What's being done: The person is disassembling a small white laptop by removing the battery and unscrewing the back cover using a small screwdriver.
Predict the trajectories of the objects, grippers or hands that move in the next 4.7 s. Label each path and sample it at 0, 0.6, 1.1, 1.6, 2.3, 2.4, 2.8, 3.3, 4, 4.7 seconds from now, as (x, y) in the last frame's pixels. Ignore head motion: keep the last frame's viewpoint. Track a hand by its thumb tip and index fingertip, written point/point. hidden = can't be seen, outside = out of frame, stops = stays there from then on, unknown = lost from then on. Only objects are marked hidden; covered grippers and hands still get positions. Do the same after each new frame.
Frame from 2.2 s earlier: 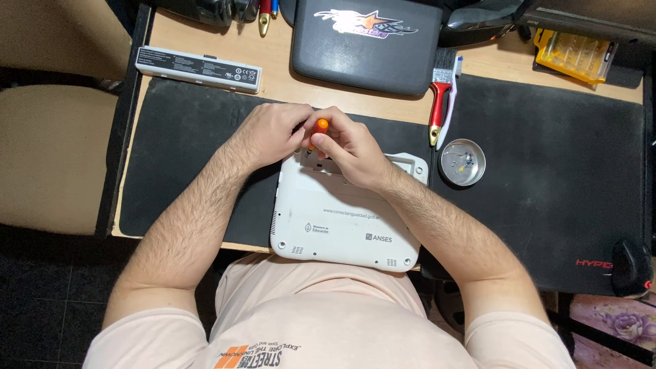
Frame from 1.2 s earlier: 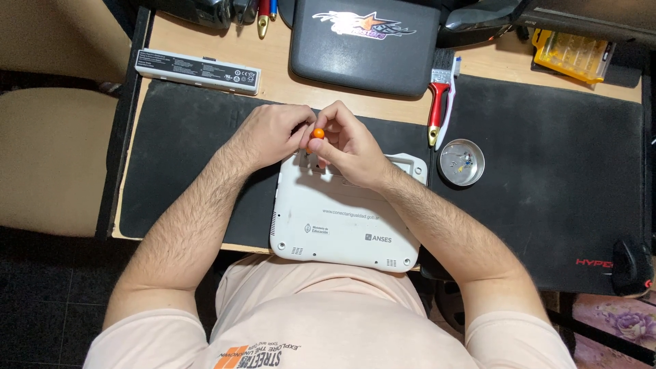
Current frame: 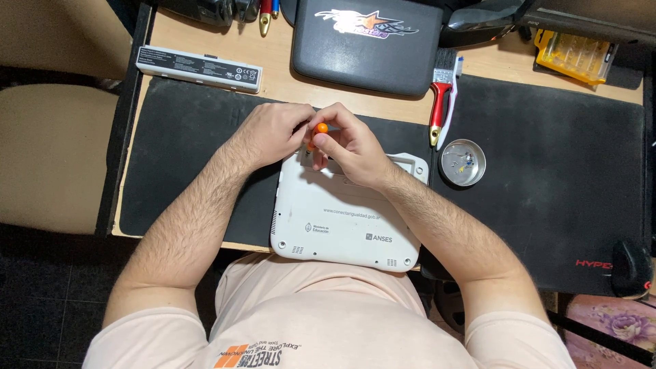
right hand: (316, 136)/(310, 125) (318, 134)/(306, 128) (314, 142)/(308, 118) (314, 135)/(302, 120) (316, 135)/(302, 122) (316, 135)/(302, 121) (311, 140)/(303, 126) (309, 147)/(314, 127) (311, 146)/(316, 127) (312, 143)/(317, 126)

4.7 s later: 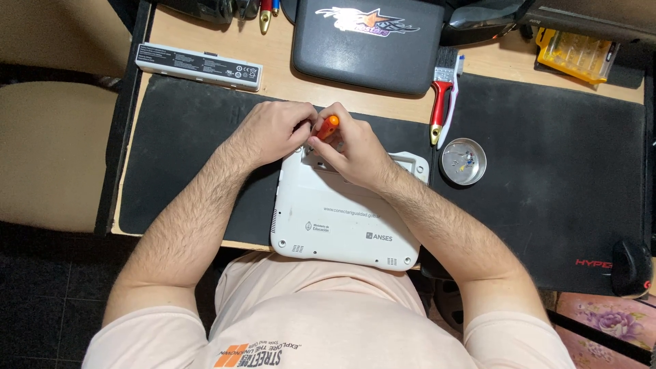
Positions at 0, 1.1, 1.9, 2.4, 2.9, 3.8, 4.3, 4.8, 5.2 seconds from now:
orange and red screwdriver: (325, 130) (325, 129) (328, 126) (432, 125) (509, 128) (463, 145) (467, 138) stops
left hand: (306, 123)/(311, 124) (306, 123)/(310, 125) (307, 122)/(311, 125) (306, 123)/(313, 125) (304, 124)/(311, 127) (331, 131)/(333, 133) (302, 93)/(328, 126) (328, 145)/(328, 144) (315, 135)/(319, 141)
right hand: (313, 141)/(318, 124) (313, 141)/(318, 124) (312, 140)/(319, 124) (413, 131)/(424, 117) (483, 139)/(487, 139) (422, 158)/(448, 156) (424, 166)/(448, 153) stops

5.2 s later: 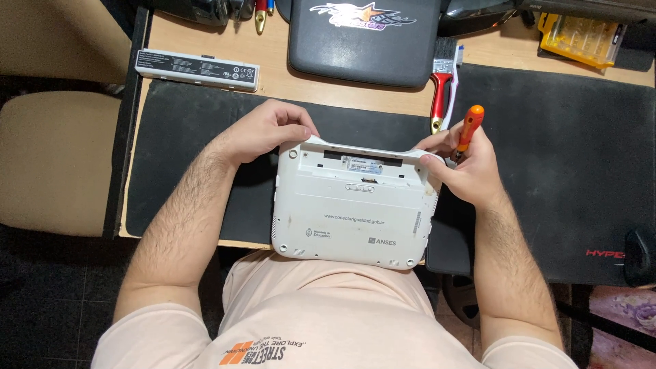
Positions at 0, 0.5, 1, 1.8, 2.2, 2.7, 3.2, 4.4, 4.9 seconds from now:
small white laptop: (355, 205) (351, 203) (349, 201) (349, 201) (349, 201) (349, 201) (349, 201) (349, 201) (347, 183)
orange and red screwdriver: (468, 130) (454, 131) (457, 133) (424, 162) (426, 167) (429, 164) (358, 157) (361, 157) (454, 143)
left hand: (312, 132)/(317, 138) (321, 146)/(317, 138) (321, 144)/(316, 140) (328, 145)/(334, 143) (327, 146)/(339, 144) (325, 148)/(338, 145) (320, 144)/(326, 140) (328, 148)/(334, 142) (329, 126)/(330, 122)
right hand: (421, 159)/(450, 145) (414, 154)/(439, 145) (431, 149)/(429, 148) (403, 171)/(410, 163) (408, 174)/(414, 166) (405, 172)/(413, 165) (342, 163)/(346, 155) (343, 165)/(356, 154) (439, 147)/(457, 121)

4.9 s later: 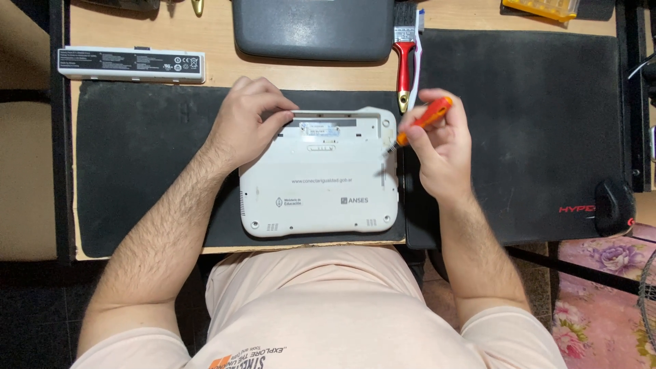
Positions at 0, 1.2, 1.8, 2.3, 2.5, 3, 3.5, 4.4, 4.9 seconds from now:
small white laptop: (319, 172) (321, 139) (323, 140) (323, 140) (321, 138) (317, 167) stops
orange and red screwdriver: (423, 119) (423, 184) (412, 190) (405, 198) (403, 194) (409, 225) stops
left hand: (293, 113)/(293, 109) (304, 201)/(284, 152) (307, 202)/(286, 154) (355, 208)/(343, 136) (352, 211)/(346, 134) (354, 237)/(343, 164) (309, 227)/(306, 173) (305, 225)/(299, 177) (305, 224)/(299, 180)
right hand: (409, 125)/(425, 95) (410, 185)/(432, 162) (398, 188)/(412, 176) (394, 195)/(396, 187) (410, 198)/(402, 191) (401, 232)/(406, 219) (408, 233)/(414, 222) (421, 231)/(402, 224) (428, 227)/(421, 215)

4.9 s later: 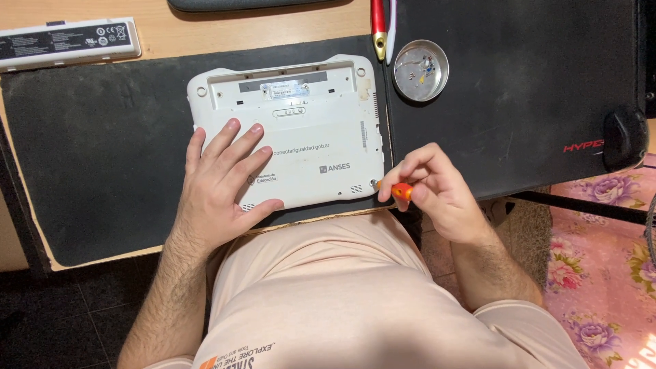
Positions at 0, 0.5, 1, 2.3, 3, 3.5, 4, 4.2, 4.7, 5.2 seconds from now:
orange and red screwdriver: (397, 190) (398, 186) (392, 190) (396, 189) (396, 183) (394, 181) (406, 168) (424, 159) (460, 88) (462, 91)
left hand: (283, 200)/(268, 152) (280, 194)/(269, 153) (272, 194)/(263, 198) (271, 188)/(257, 194) stops
right hand: (415, 189)/(408, 175) (404, 187)/(402, 181) (403, 189)/(383, 190) (399, 197)/(394, 181) (406, 186)/(400, 172) (411, 187)/(388, 163) (426, 169)/(399, 152) (463, 161)/(434, 142) (435, 82)/(435, 77) (440, 86)/(442, 82)

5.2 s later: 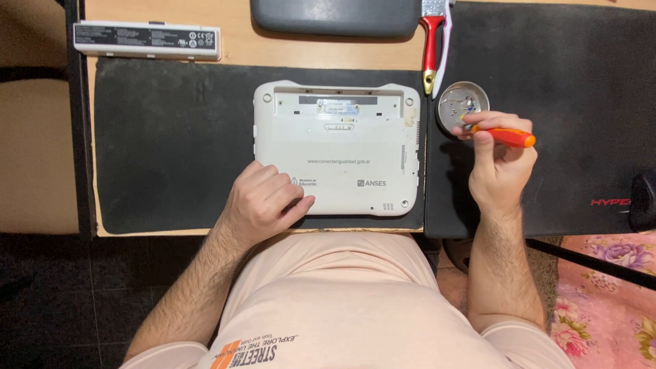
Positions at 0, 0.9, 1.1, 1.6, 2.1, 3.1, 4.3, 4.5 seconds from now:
orange and red screwdriver: (501, 135) (382, 211) (381, 215) (383, 213) (378, 215) (401, 219) (389, 223) (387, 225)
right hand: (482, 128)/(483, 124) (378, 218)/(385, 213) (374, 220)/(379, 218) (383, 229)/(380, 213) (395, 227)/(378, 222) (400, 235)/(414, 215) (376, 238)/(393, 222) (385, 228)/(372, 221)

